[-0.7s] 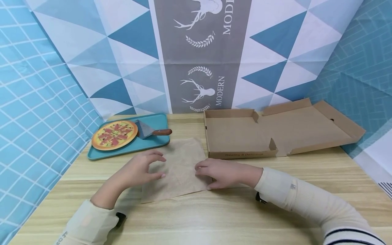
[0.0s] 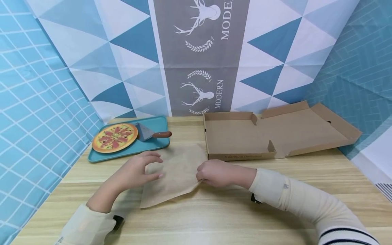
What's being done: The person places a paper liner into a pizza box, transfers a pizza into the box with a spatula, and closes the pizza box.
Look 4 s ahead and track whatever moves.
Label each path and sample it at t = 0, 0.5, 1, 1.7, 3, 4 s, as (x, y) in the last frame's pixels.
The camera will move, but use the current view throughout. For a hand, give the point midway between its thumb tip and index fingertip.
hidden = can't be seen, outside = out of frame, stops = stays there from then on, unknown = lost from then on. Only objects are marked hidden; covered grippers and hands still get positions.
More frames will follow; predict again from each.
brown paper liner: (175, 174) (173, 174) (175, 170) (188, 158) (208, 140) (211, 140)
left hand: (157, 171) (155, 167) (151, 164) (153, 158) (176, 143) (178, 145)
right hand: (201, 182) (201, 175) (205, 163) (221, 155) (240, 148) (239, 132)

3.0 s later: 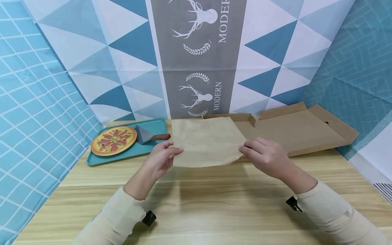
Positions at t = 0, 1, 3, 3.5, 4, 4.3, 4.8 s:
brown paper liner: (206, 142) (209, 141) (244, 126) (242, 123) (236, 127) (233, 130) (233, 133)
left hand: (175, 145) (176, 147) (195, 142) (200, 143) (203, 145) stops
right hand: (238, 149) (237, 134) (267, 115) (263, 110) (254, 113) (249, 114) (247, 117)

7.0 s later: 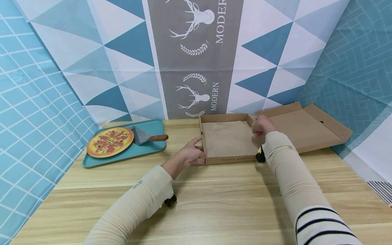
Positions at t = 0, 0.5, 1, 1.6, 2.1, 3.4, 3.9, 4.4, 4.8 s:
left hand: (202, 147) (202, 147) (202, 147) (202, 147) (202, 147) (197, 147) (193, 152) (186, 158) (177, 159)
right hand: (253, 131) (238, 127) (232, 135) (231, 135) (230, 134) (215, 133) (206, 137) (196, 139) (186, 142)

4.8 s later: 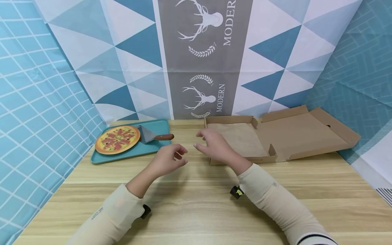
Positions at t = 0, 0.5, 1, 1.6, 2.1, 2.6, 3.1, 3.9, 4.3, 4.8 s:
metal spatula with wooden handle: (153, 137) (153, 137) (153, 137) (154, 136) (153, 136) (154, 136) (161, 134) (168, 141) (169, 145) (173, 152)
left hand: (183, 158) (172, 162) (171, 163) (171, 164) (170, 162) (169, 162) (170, 161) (173, 141) (176, 147) (180, 155)
right hand: (192, 141) (174, 142) (166, 138) (163, 139) (162, 139) (165, 136) (171, 135) (183, 142) (184, 147) (190, 155)

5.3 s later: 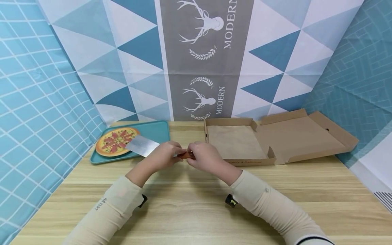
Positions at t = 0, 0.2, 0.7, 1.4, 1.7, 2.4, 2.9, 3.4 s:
metal spatula with wooden handle: (162, 151) (162, 151) (166, 151) (175, 150) (177, 147) (174, 143) (171, 144) (168, 144)
left hand: (181, 158) (181, 157) (182, 154) (180, 151) (173, 152) (145, 146) (123, 144) (107, 145)
right hand: (185, 158) (185, 157) (187, 155) (193, 149) (196, 146) (188, 140) (184, 141) (181, 141)

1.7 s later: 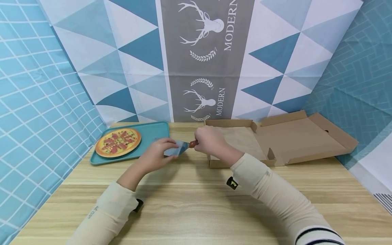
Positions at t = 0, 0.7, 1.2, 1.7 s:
metal spatula with wooden handle: (178, 148) (175, 144) (171, 145) (168, 145)
left hand: (174, 153) (145, 147) (123, 145) (107, 146)
right hand: (196, 147) (189, 141) (184, 141) (181, 142)

